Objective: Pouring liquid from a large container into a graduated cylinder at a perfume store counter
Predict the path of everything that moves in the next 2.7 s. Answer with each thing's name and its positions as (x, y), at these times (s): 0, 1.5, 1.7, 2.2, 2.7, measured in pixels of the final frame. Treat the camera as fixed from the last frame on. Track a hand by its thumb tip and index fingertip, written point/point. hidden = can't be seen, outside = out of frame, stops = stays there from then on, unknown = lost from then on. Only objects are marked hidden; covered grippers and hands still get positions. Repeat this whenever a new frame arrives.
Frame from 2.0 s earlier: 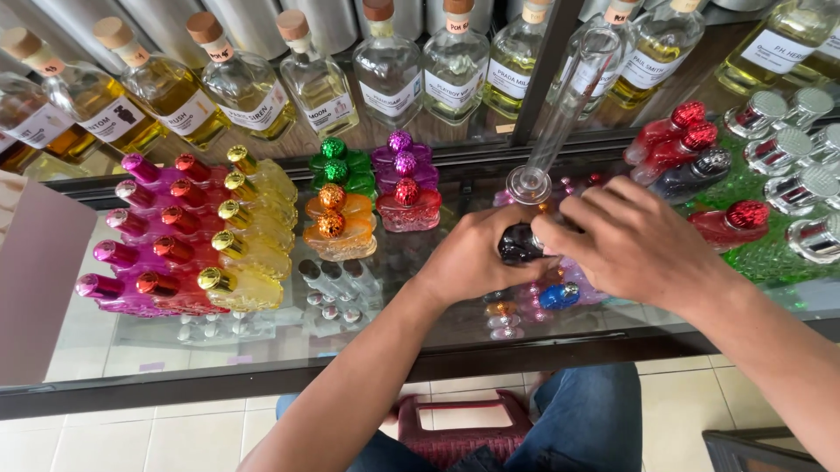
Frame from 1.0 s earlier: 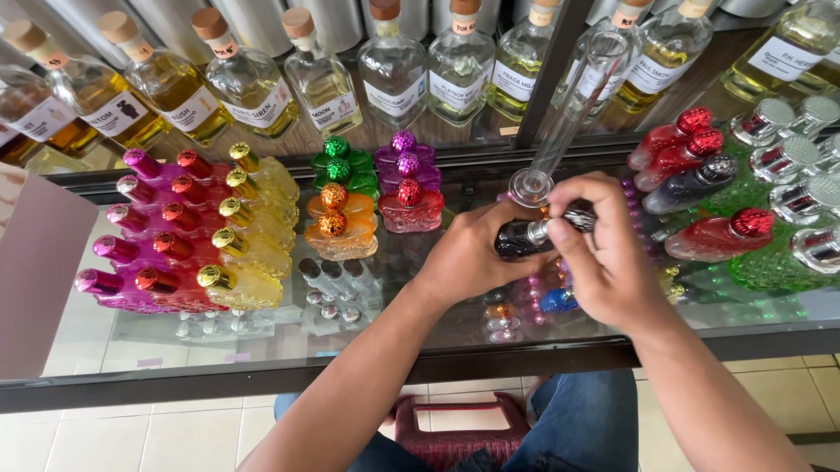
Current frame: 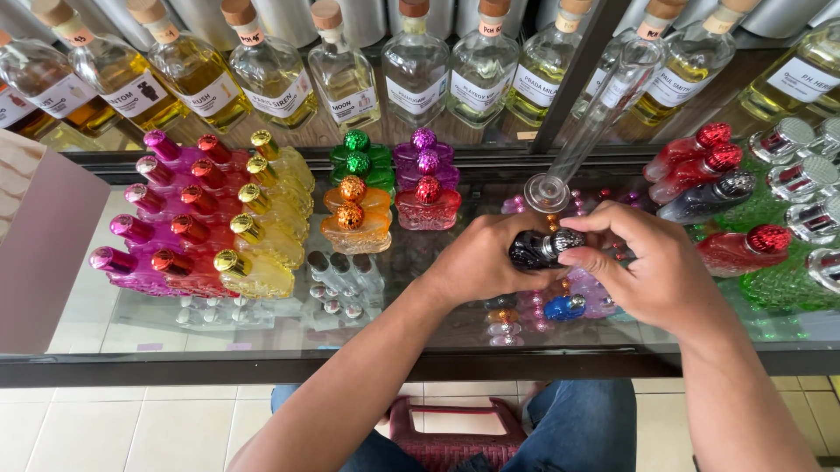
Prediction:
black glass perfume bottle: (533, 250) (439, 244) (427, 240) (418, 237) (414, 235)
round black and silver bottle cap: (566, 244) (464, 233) (446, 231) (430, 221) (425, 219)
left hand: (551, 274)/(551, 232) (414, 316)/(399, 332) (404, 316)/(390, 338) (396, 316)/(381, 344) (389, 313)/(375, 344)
right hand: (565, 262)/(569, 226) (450, 259)/(454, 215) (435, 254)/(439, 212) (431, 245)/(429, 203) (431, 239)/(429, 202)

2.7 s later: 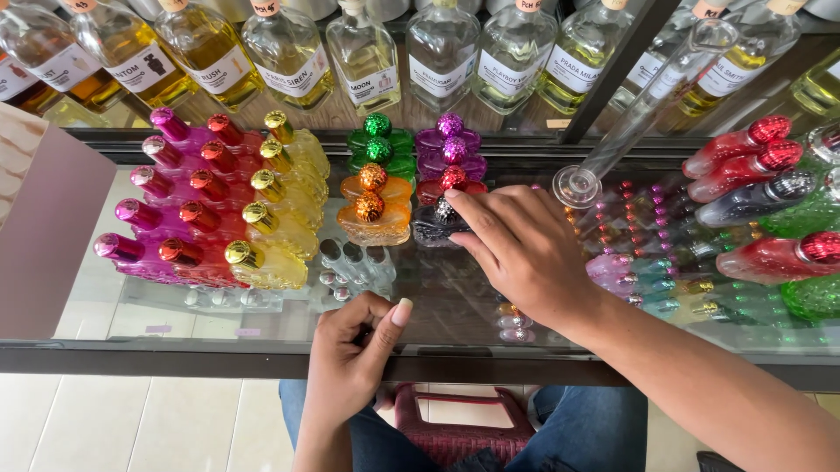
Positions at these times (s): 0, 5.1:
glass graduated cylinder: (639, 114) (624, 143)
left hand: (404, 309)/(389, 341) (573, 222)/(573, 197)

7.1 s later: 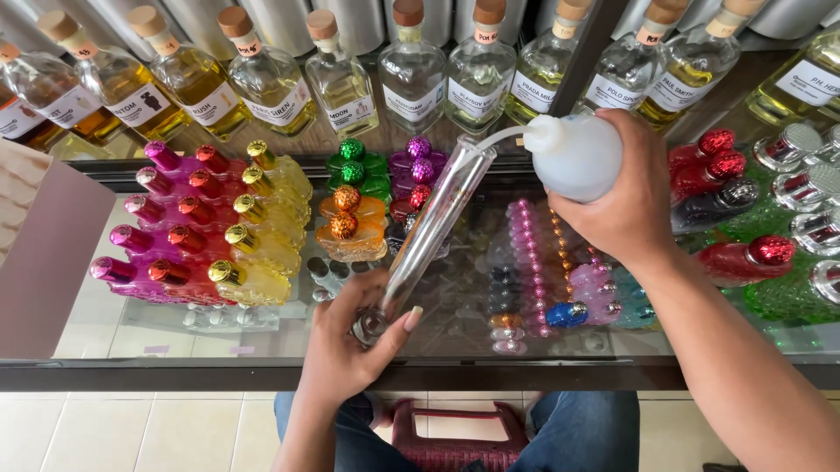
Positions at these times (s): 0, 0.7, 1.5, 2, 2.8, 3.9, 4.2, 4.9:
left hand: (415, 317)/(394, 286) (416, 331)/(394, 295) (418, 334)/(394, 299) (417, 335)/(395, 298) (427, 370)/(396, 296) stops
right hand: (548, 190)/(605, 116) (542, 191)/(592, 121) stops

